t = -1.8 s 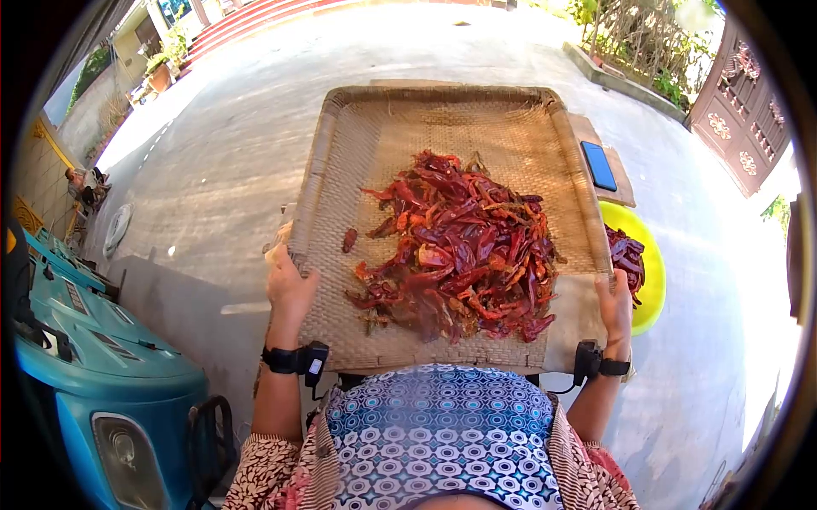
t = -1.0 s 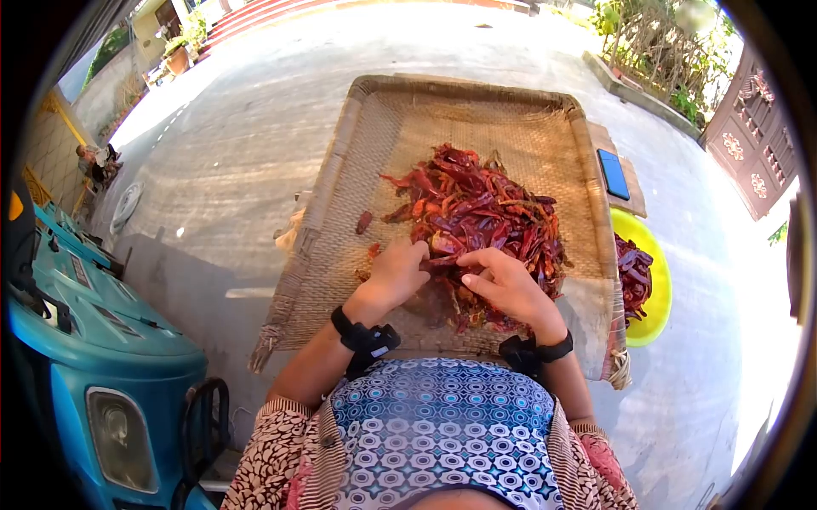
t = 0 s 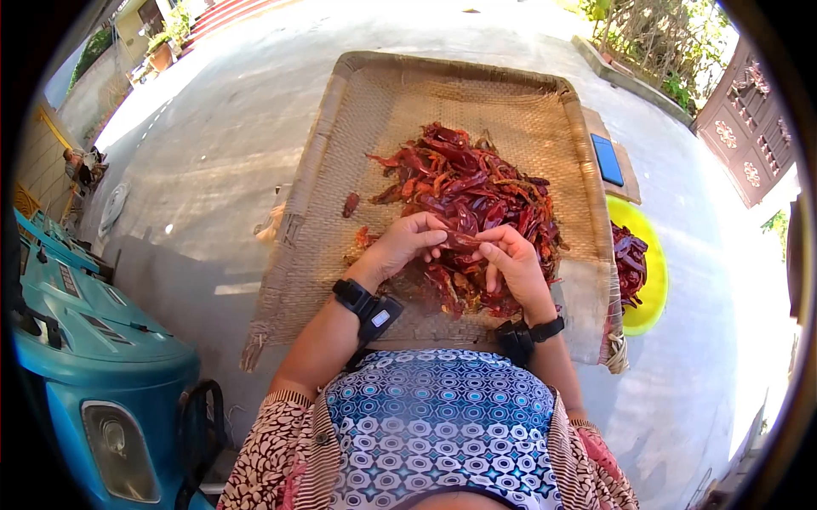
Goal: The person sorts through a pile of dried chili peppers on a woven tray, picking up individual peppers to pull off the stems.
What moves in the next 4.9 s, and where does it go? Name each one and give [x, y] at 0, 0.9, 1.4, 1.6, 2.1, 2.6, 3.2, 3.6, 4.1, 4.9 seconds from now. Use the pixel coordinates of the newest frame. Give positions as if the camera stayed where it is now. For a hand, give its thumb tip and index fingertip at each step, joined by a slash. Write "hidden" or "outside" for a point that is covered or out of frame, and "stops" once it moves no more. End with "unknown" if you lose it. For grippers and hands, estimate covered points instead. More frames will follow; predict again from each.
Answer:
dried red chili pepper: hidden [526, 205] [526, 206] [488, 231] [552, 198] hidden hidden hidden hidden hidden
dried red chili pepper: hidden hidden hidden hidden hidden [486, 227] [474, 229] [547, 202] hidden hidden
orange-red dried chili pepper: hidden hidden hidden hidden hidden hidden hidden [445, 214] [465, 226] [477, 235]
left hand: [442, 233]/[444, 231] [463, 243]/[465, 236] [472, 228]/[469, 214] [473, 224]/[477, 217] [452, 220]/[457, 215] [454, 230]/[457, 222] [458, 238]/[460, 240] [428, 211]/[426, 196] [440, 227]/[440, 218] [447, 231]/[456, 227]
right hand: [485, 244]/[480, 239] [523, 212]/[521, 196] [528, 214]/[533, 201] [499, 234]/[501, 217] [563, 209]/[562, 204] [486, 224]/[498, 209] [483, 231]/[484, 223] [552, 210]/[553, 212] [508, 232]/[508, 223] [503, 241]/[498, 244]

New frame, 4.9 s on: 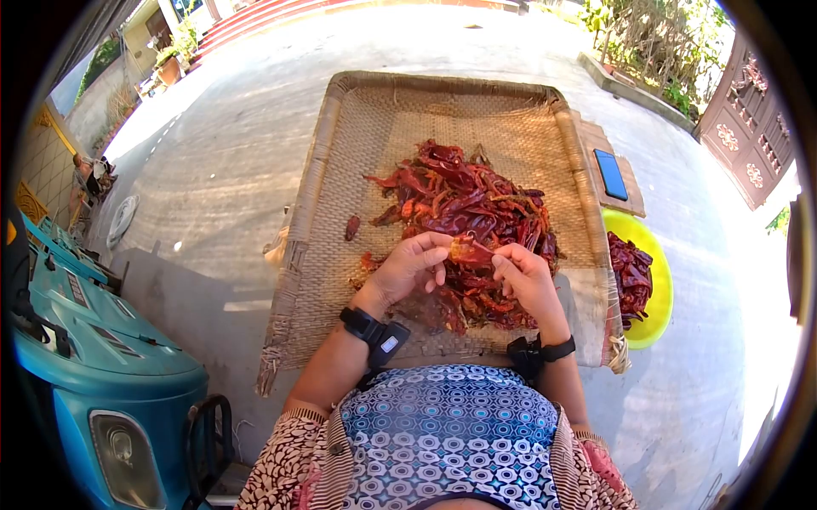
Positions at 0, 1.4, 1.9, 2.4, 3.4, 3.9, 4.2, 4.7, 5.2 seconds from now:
dried red chili pepper: hidden [481, 240] [461, 253] [584, 209] hidden hidden hidden hidden hidden
dried red chili pepper: hidden hidden hidden hidden [451, 240] [456, 256] [516, 225] hidden hidden
dried red chili pepper: hidden hidden hidden hidden hidden hidden hidden [465, 283] [469, 260]
left hand: [441, 249]/[451, 244] [439, 246]/[444, 229] [449, 253]/[455, 249] [424, 233]/[424, 218] [423, 229]/[431, 232] [435, 238]/[444, 244] [445, 245]/[449, 234] [462, 288]/[469, 277] [463, 264]/[465, 248]
right hand: [497, 257]/[493, 261] [481, 243]/[492, 230] [472, 259]/[472, 240] [594, 230]/[592, 221] [483, 255]/[483, 245] [470, 270]/[468, 260] [526, 241]/[523, 234] [560, 240]/[551, 231] [493, 272]/[490, 264]

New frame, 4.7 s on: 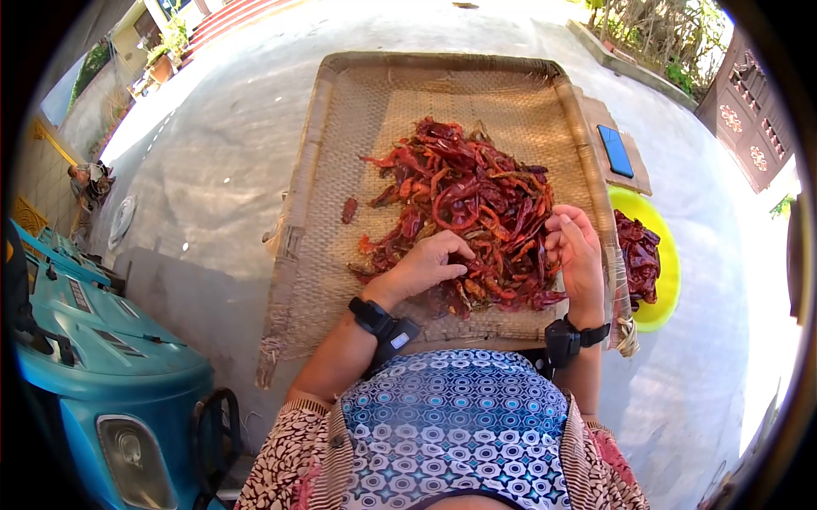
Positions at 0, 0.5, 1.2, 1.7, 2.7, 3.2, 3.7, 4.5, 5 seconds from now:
dried red chili pepper: [467, 264] [471, 240] [476, 245] hidden hidden hidden hidden hidden hidden
dried red chili pepper: hidden hidden hidden hidden [452, 234] [634, 192] hidden hidden hidden
dried red chili pepper: hidden hidden hidden hidden hidden hidden [448, 156] [453, 205] [613, 183]
left hand: [465, 270]/[472, 258] [465, 245]/[467, 228] [455, 237]/[462, 237] [423, 211]/[424, 203] [433, 214]/[439, 224] [414, 209]/[426, 206] [416, 211]/[429, 208] [435, 216]/[442, 222] [395, 202]/[408, 196]
right hand: [566, 217]/[557, 208] [497, 253]/[493, 244] [495, 252]/[495, 242] [583, 206]/[574, 197] [456, 243]/[454, 224] [633, 197]/[623, 185] [452, 157]/[447, 139] [467, 207]/[465, 200] [608, 201]/[604, 196]

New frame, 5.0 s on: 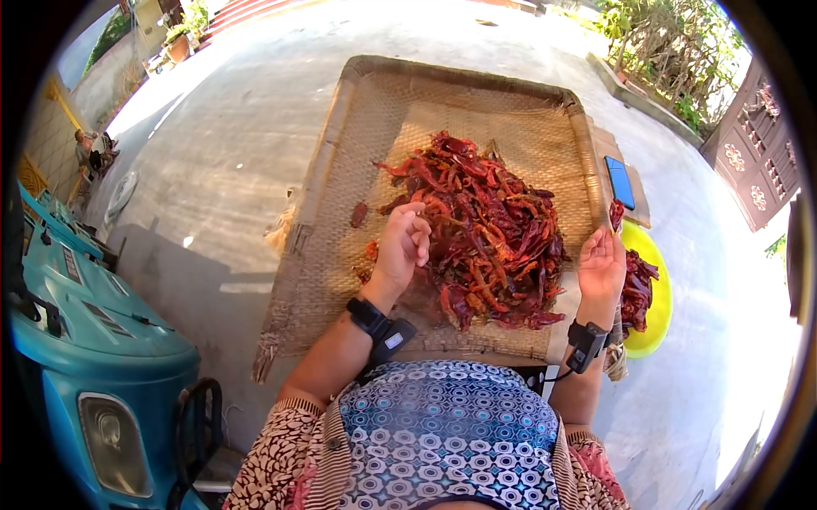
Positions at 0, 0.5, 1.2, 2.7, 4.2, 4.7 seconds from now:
dried red chili pepper: hidden [466, 236] [478, 243] [465, 259] hidden hidden
dried red chili pepper: hidden hidden hidden hidden [433, 197] [443, 234]
left hand: [409, 211]/[422, 207] [432, 225]/[438, 218] [461, 248]/[459, 239] [457, 247]/[460, 245] [410, 213]/[413, 210] [423, 213]/[427, 227]
right hand: [611, 231]/[607, 226] [487, 253]/[493, 237] [495, 255]/[491, 258] [477, 271]/[475, 272] [450, 212]/[449, 205] [470, 253]/[461, 249]

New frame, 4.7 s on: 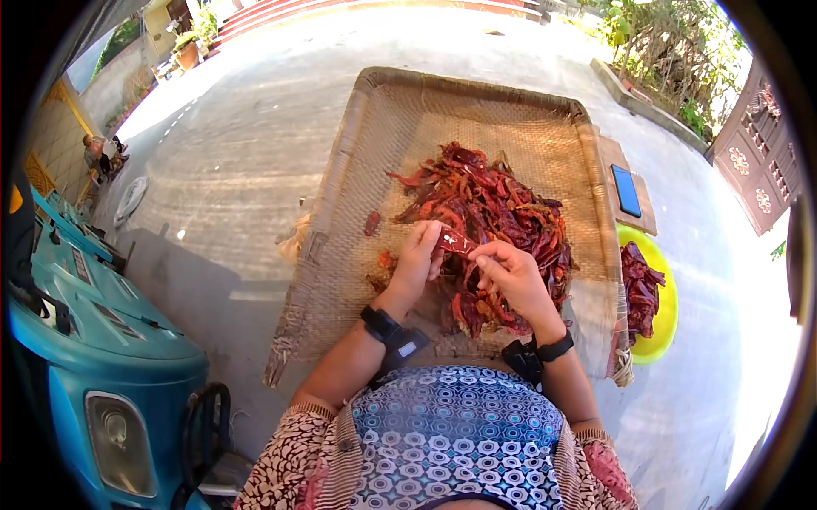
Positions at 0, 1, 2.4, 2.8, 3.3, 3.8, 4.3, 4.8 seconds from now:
dried red chili pepper: hidden hidden hidden [557, 277] [517, 272] [488, 287] hidden hidden
left hand: [436, 222]/[440, 235] [469, 299]/[473, 290] [477, 262]/[481, 253] [475, 264]/[481, 256] [481, 266]/[486, 257] [478, 273]/[485, 274] [471, 254]/[477, 248] [474, 259]/[480, 250]
right hand: [482, 260]/[473, 257] [601, 259]/[594, 250] [637, 269]/[630, 261] [546, 283]/[565, 261] [527, 286]/[531, 268] [502, 301]/[500, 300] [621, 259]/[608, 251] [550, 279]/[558, 264]

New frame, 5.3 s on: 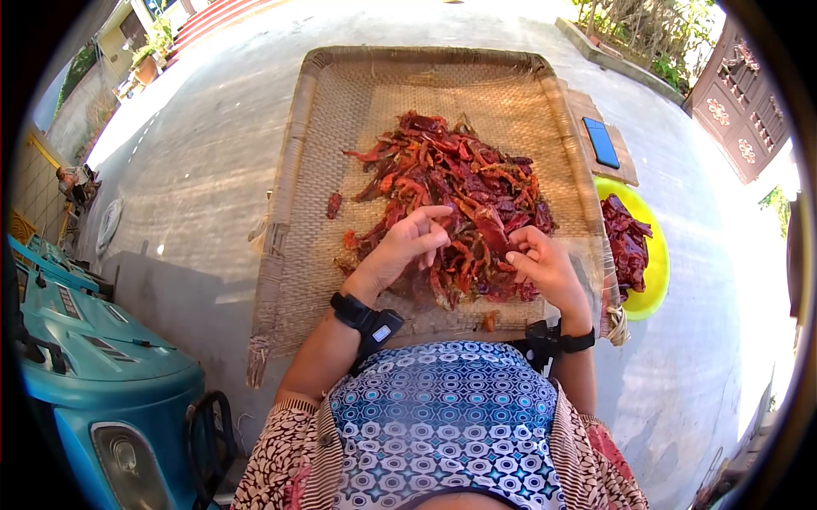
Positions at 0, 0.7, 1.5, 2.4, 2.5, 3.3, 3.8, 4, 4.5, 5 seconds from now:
dried red chili pepper: hidden hidden hidden hidden hidden [545, 224] [471, 242] [469, 247] [516, 221] hidden
left hand: [443, 232]/[449, 216] [438, 229]/[453, 224] [432, 225]/[445, 220] [451, 257]/[457, 254] [456, 259]/[461, 251] [441, 232]/[452, 226] [448, 243]/[456, 237] [449, 243]/[451, 246] [447, 237]/[454, 234] [423, 217]/[431, 213]
right hand: [512, 256]/[511, 246] [513, 248]/[511, 242] [528, 236]/[525, 215] [472, 271]/[467, 260] [483, 263]/[480, 253] [547, 228]/[551, 214] [494, 239]/[482, 238] [491, 239]/[479, 242] [535, 226]/[525, 227] [530, 241]/[534, 232]

